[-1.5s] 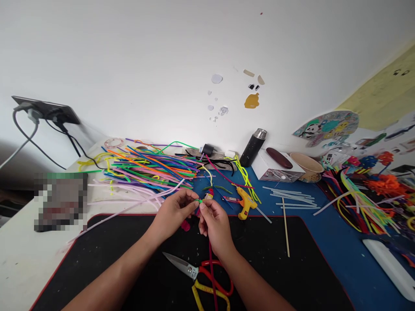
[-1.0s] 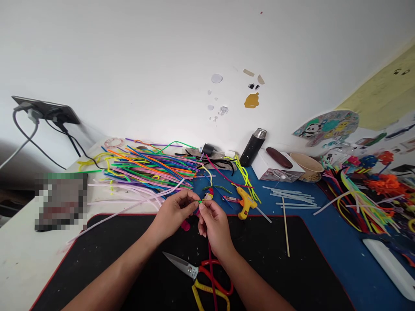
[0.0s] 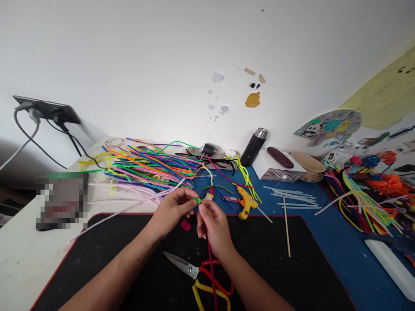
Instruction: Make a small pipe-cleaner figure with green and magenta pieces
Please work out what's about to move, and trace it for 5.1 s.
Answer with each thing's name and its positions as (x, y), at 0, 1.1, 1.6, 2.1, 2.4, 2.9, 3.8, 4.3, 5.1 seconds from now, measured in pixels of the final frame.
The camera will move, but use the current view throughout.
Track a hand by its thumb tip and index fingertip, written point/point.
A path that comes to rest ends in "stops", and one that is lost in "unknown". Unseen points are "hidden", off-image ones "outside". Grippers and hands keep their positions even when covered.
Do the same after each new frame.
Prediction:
left hand: (202, 201)/(198, 199) (197, 196)/(194, 194) (193, 197)/(194, 195) (196, 203)/(197, 202) (200, 208)/(200, 206) (203, 208)/(201, 205) (200, 202)/(198, 201) (196, 198)/(194, 196) (200, 202)/(196, 199)
right hand: (201, 203)/(198, 206) (196, 209)/(193, 209) (192, 218)/(190, 213) (196, 214)/(194, 221) (201, 203)/(201, 210) (203, 194)/(205, 204) (203, 196)/(200, 198) (202, 206)/(198, 217) (198, 213)/(196, 209)

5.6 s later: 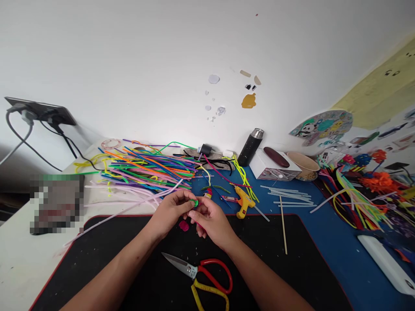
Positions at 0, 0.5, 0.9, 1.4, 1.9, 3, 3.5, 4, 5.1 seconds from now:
left hand: (200, 202)/(196, 202) (197, 201)/(194, 200) (197, 202)/(195, 201) (196, 203)/(196, 198) (197, 203)/(196, 201) (197, 206)/(197, 203) (204, 212)/(202, 211) (202, 209)/(200, 206) (202, 216)/(201, 213)
right hand: (188, 211)/(189, 202) (191, 212)/(190, 203) (193, 212)/(188, 208) (195, 212)/(189, 210) (195, 212)/(189, 207) (198, 213)/(191, 218) (205, 202)/(199, 204) (203, 199)/(201, 208) (209, 200)/(204, 201)

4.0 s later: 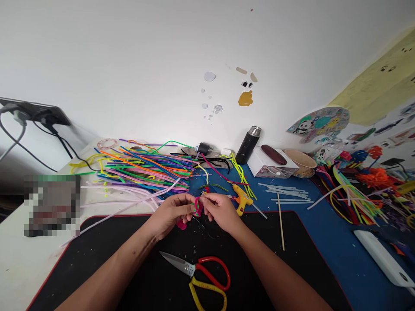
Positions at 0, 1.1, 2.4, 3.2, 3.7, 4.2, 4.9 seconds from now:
right hand: (200, 198)/(198, 207) (206, 198)/(201, 200) (197, 207)/(195, 210) (199, 204)/(199, 214) stops

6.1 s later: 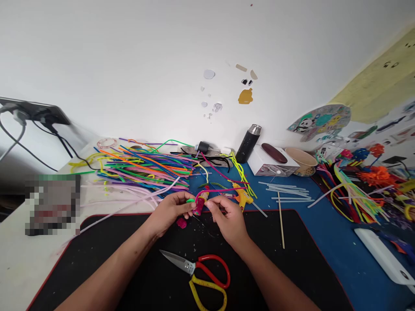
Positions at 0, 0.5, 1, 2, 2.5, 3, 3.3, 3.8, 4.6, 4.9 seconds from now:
right hand: (208, 201)/(206, 207) (209, 199)/(203, 197) (208, 199)/(203, 200) (197, 207)/(195, 214) (194, 209)/(190, 211) (197, 214)/(194, 215) (198, 214)/(194, 216) (201, 206)/(200, 210) (201, 199)/(205, 210) (200, 200)/(205, 212)

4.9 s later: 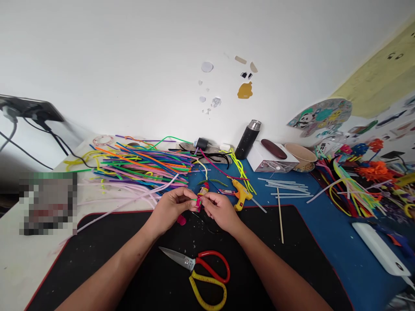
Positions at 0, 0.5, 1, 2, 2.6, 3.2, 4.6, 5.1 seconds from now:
left hand: (201, 202)/(196, 200) (199, 204)/(197, 198) (196, 197)/(194, 193) (198, 198)/(196, 195) (197, 199)/(196, 196) (189, 196)/(195, 196) (199, 201)/(195, 199) (199, 202)/(196, 200)
right hand: (199, 197)/(204, 209) (199, 197)/(202, 208) (193, 202)/(194, 211) (194, 203)/(196, 214) (196, 203)/(195, 213) (191, 213)/(199, 223) (204, 191)/(205, 202) (203, 193)/(204, 203)

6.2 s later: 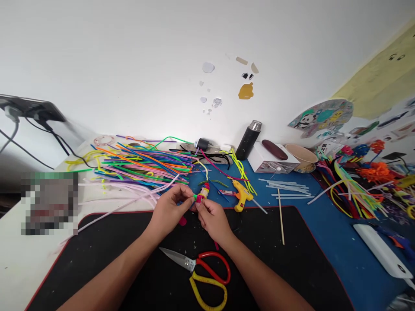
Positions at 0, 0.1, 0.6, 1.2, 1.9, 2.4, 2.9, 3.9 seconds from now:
green and magenta pipe-cleaner figure: (196, 199) (197, 199) (195, 200) (199, 203) (198, 202) (197, 201) (197, 203) (201, 207)
left hand: (195, 198)/(191, 197) (194, 198)/(191, 197) (189, 197)/(190, 195) (196, 204)/(196, 202) (197, 199)/(191, 197) (191, 198)/(192, 198) (193, 202)/(195, 202) (198, 205)/(199, 203)
right hand: (195, 200)/(195, 213) (192, 203)/(194, 217) (191, 211)/(199, 223) (204, 196)/(201, 203) (196, 201)/(203, 216) (190, 209)/(198, 222) (197, 206)/(202, 220) (204, 199)/(206, 209)

